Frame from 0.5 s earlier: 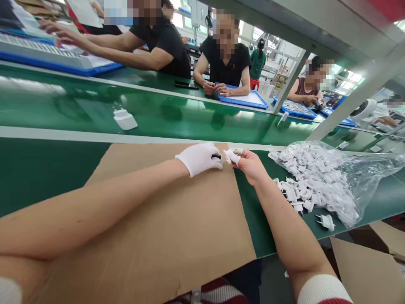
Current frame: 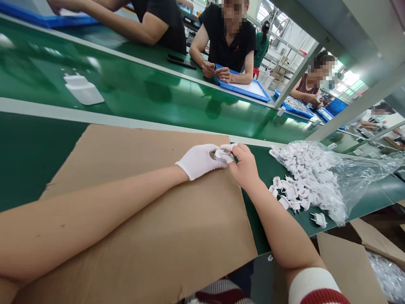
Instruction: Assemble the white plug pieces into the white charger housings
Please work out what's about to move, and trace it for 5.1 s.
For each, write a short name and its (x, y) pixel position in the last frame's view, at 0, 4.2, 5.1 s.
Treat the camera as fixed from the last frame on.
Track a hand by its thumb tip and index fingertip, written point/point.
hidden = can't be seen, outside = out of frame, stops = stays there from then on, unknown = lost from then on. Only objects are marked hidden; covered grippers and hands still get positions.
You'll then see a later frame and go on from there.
clear plastic bag: (345, 176) (330, 171) (372, 143)
left hand: (230, 163)/(219, 161) (199, 108)/(191, 101) (200, 108)/(193, 101)
right hand: (228, 156)/(222, 156) (338, 146)/(343, 146) outside

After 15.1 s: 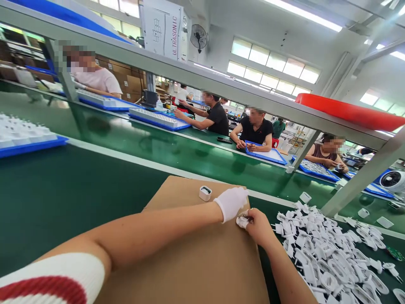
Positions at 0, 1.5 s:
white charger housing: (244, 199) (233, 206)
white plug piece: (242, 221) (248, 206)
left hand: (241, 204)/(247, 198) (235, 212)/(239, 206)
right hand: (240, 222)/(239, 219) (245, 202)/(247, 198)

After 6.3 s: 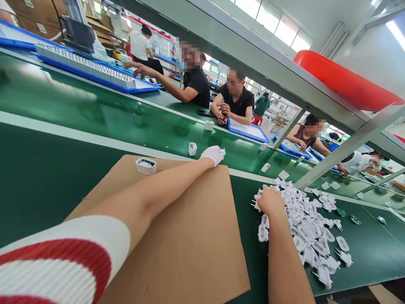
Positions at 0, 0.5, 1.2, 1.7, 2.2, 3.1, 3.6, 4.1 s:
white charger housing: (180, 166) (139, 138) stops
white plug piece: (181, 156) (138, 132) stops
white charger housing: (192, 149) (199, 161) (213, 185) (214, 188) (212, 189) (210, 188) (207, 186) (203, 186)
white plug piece: hidden hidden (226, 201) (213, 189) (207, 181) (203, 184) (194, 182) (184, 181)
left hand: (225, 158)/(221, 158) (194, 153)/(189, 140) (211, 197)/(214, 187) (218, 198)/(217, 191) (217, 199)/(219, 193) (220, 198)/(222, 188) (225, 194)/(219, 195) (223, 194)/(224, 191)
right hand: (263, 198)/(262, 190) (263, 197)/(256, 194) (226, 199)/(227, 196) (226, 193)/(229, 188) (228, 185)/(232, 181) (230, 188)/(229, 185) (228, 190)/(220, 188) (231, 195)/(223, 193)

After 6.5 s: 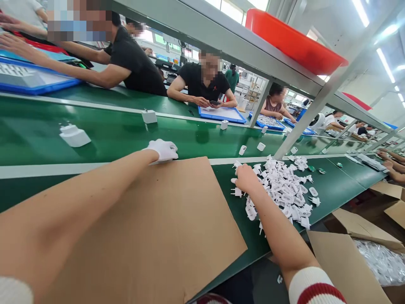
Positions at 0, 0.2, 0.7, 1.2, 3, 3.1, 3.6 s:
white charger housing: hidden (175, 150) (175, 187) hidden hidden hidden (134, 204)
right hand: (237, 180)/(236, 174) (232, 177)/(233, 166) (250, 175)/(243, 169) (238, 223)/(240, 208) unknown

